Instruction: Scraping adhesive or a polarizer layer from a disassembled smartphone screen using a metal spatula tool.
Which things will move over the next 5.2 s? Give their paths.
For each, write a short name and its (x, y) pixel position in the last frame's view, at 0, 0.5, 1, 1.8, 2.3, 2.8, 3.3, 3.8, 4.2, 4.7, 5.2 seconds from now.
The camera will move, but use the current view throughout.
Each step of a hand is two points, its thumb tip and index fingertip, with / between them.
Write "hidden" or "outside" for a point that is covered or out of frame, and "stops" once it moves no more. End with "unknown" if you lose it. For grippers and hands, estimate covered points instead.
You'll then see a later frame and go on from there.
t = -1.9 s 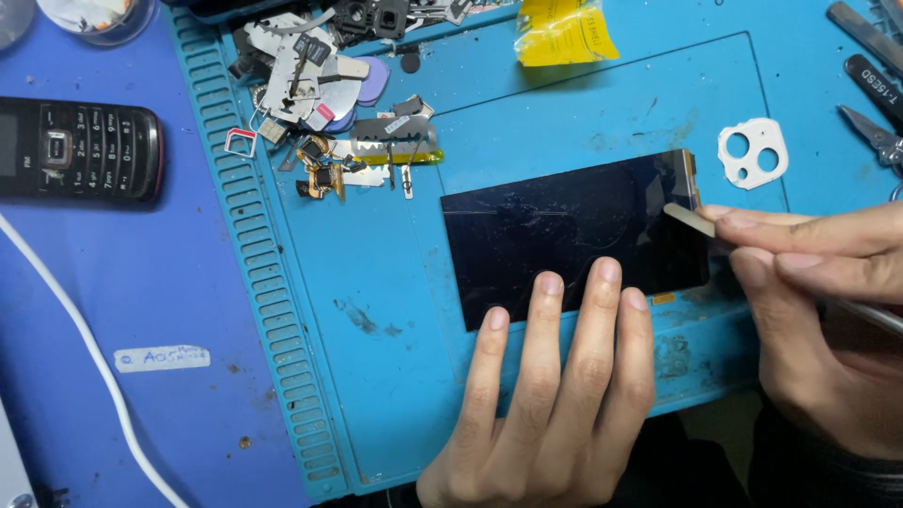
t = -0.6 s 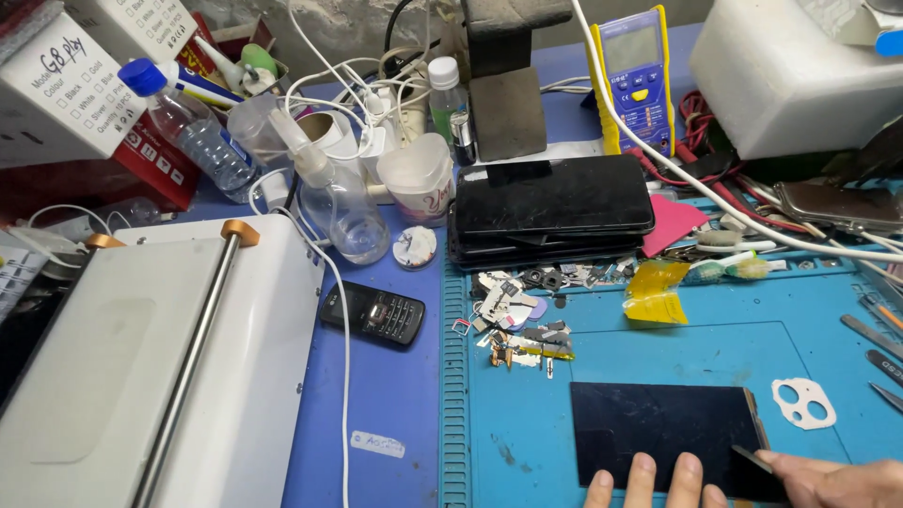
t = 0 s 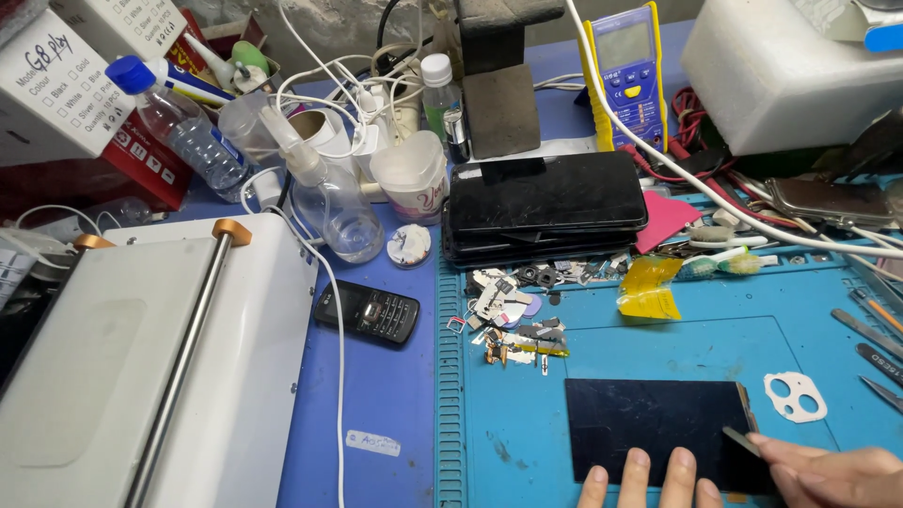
metal spatula tool: (753, 447) (846, 483) (865, 507) (872, 503) outside outside outside stops
left hand: (706, 483)/(710, 470) (703, 484)/(712, 475) (703, 491)/(713, 483) (693, 499)/(693, 467) (692, 503)/(691, 474) (694, 505)/(695, 478) (693, 499)/(694, 475) (694, 502)/(693, 477) (694, 506)/(693, 481) outside/(696, 484) outside/(697, 484)
right hand: (794, 469)/(770, 468) (821, 486)/(821, 442) (819, 507)/(798, 481) (801, 464)/(833, 460) (807, 506)/(833, 490) (800, 504)/(825, 492) outside/(829, 498) (796, 507)/(821, 490) stops

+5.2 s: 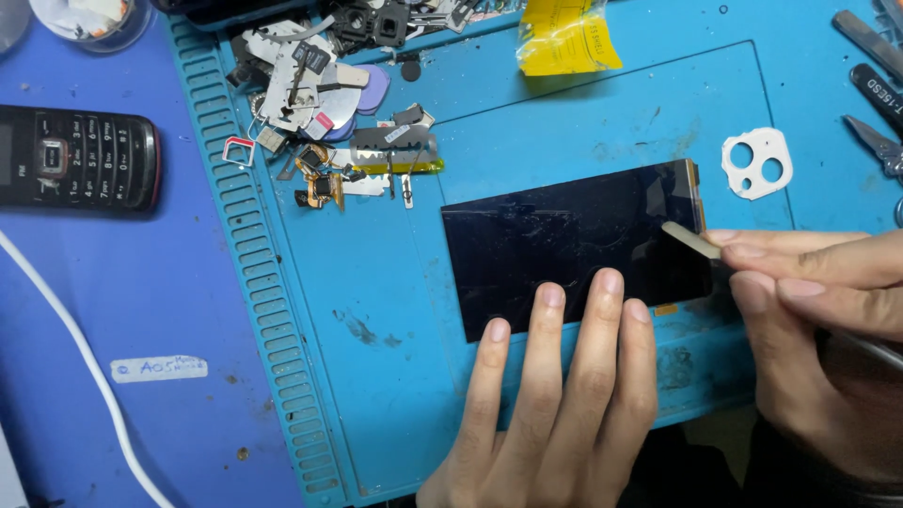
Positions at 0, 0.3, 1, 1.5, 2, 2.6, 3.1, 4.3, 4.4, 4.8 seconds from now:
metal spatula tool: (840, 333) (829, 326) (827, 322) (830, 321) (828, 319) (813, 312) (832, 339) (812, 337) (815, 339) (809, 333)
right hand: (738, 288)/(795, 277) (734, 282)/(799, 271) (738, 279)/(797, 263) (738, 274)/(798, 263) (739, 273)/(789, 255) (729, 273)/(793, 257) (738, 285)/(802, 284) (727, 294)/(791, 282) stops

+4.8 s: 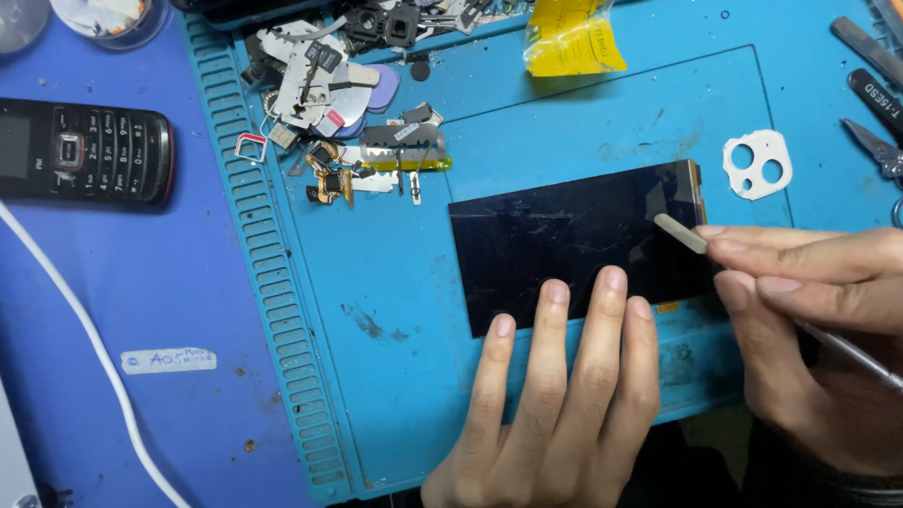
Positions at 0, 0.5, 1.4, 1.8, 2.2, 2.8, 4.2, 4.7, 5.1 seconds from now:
right hand: (730, 286)/(787, 276) (731, 290)/(797, 276) (730, 283)/(793, 276) (728, 281)/(799, 270) (728, 291)/(787, 289) (722, 281)/(763, 293) (722, 280)/(771, 284) (720, 282)/(767, 286) (724, 286)/(785, 278)

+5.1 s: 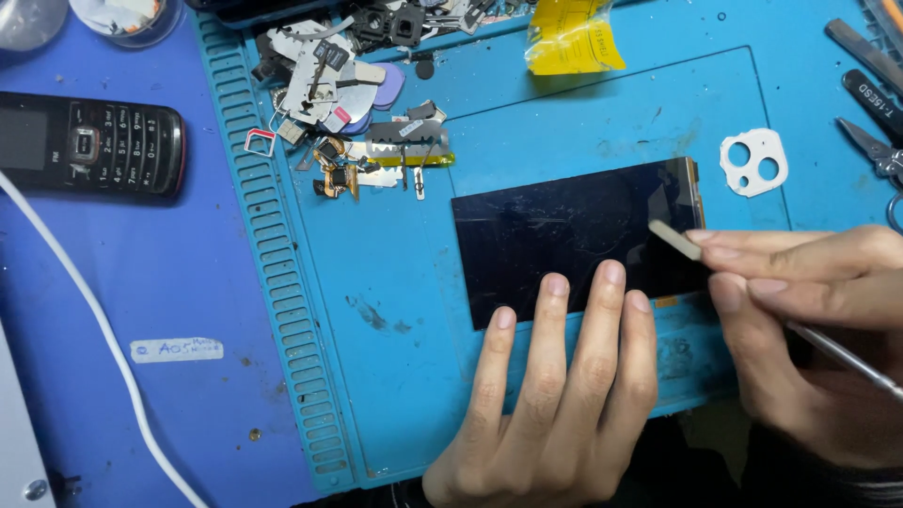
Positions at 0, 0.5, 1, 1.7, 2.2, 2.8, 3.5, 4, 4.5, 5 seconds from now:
metal spatula tool: (799, 329) (802, 337) (800, 329) (840, 284) (825, 303) (841, 319) (841, 322) (839, 319) (873, 283) (829, 347)
left hand: (627, 321)/(636, 292) (629, 327)/(635, 298) (626, 328)/(632, 298) (627, 335)/(636, 307) (631, 335)/(636, 304) (627, 337)/(635, 305) (627, 332)/(634, 303) (629, 334)/(635, 305) (628, 343)/(640, 307) (626, 333)/(632, 303)
right hand: (722, 285)/(782, 276) (723, 290)/(787, 281) (720, 288)/(780, 270) (781, 263)/(828, 243) (764, 283)/(828, 272) (755, 282)/(824, 273) (754, 277)/(812, 271) (749, 272)/(795, 268) (798, 244)/(828, 239) (714, 296)/(776, 277)

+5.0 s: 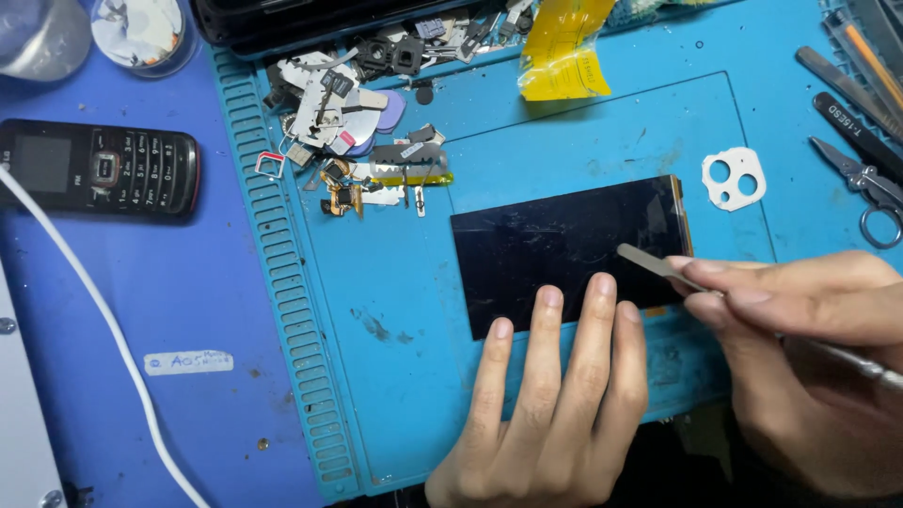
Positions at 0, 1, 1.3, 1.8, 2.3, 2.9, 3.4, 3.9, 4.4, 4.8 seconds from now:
metal spatula tool: (810, 341) (775, 319) (777, 321) (774, 318) (770, 323) (767, 318) (771, 326) (770, 324) (770, 326) (766, 309)
right hand: (703, 296)/(758, 277) (703, 289)/(742, 272) (702, 287)/(739, 273) (701, 287)/(752, 267) (693, 290)/(750, 269) (698, 285)/(756, 266) (696, 283)/(750, 267) (698, 284)/(752, 267) (700, 285)/(752, 270) (686, 271)/(753, 264)

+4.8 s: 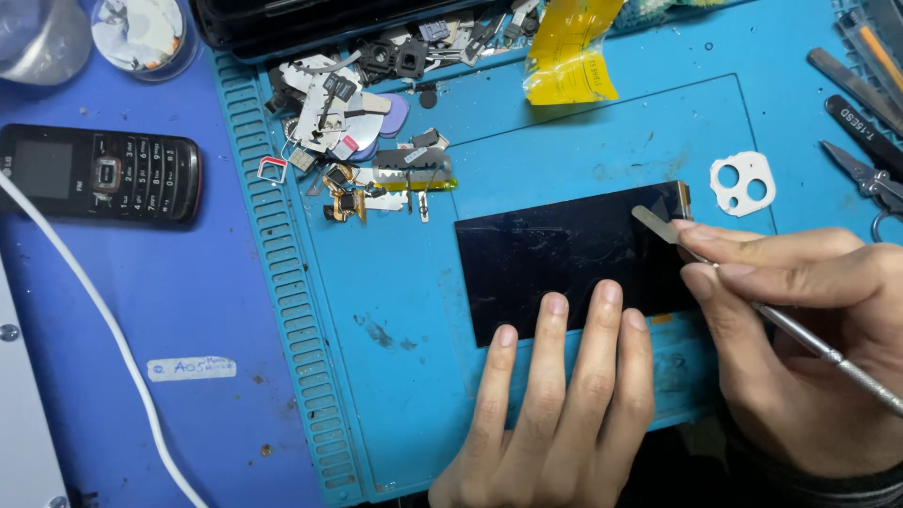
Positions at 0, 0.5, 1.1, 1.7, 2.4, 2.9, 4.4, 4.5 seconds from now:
right hand: (694, 276)/(764, 270) (688, 277)/(756, 274) (718, 279)/(747, 257) (700, 269)/(733, 254) (697, 272)/(738, 259) (698, 267)/(745, 253) (695, 278)/(748, 269) (692, 274)/(747, 266)

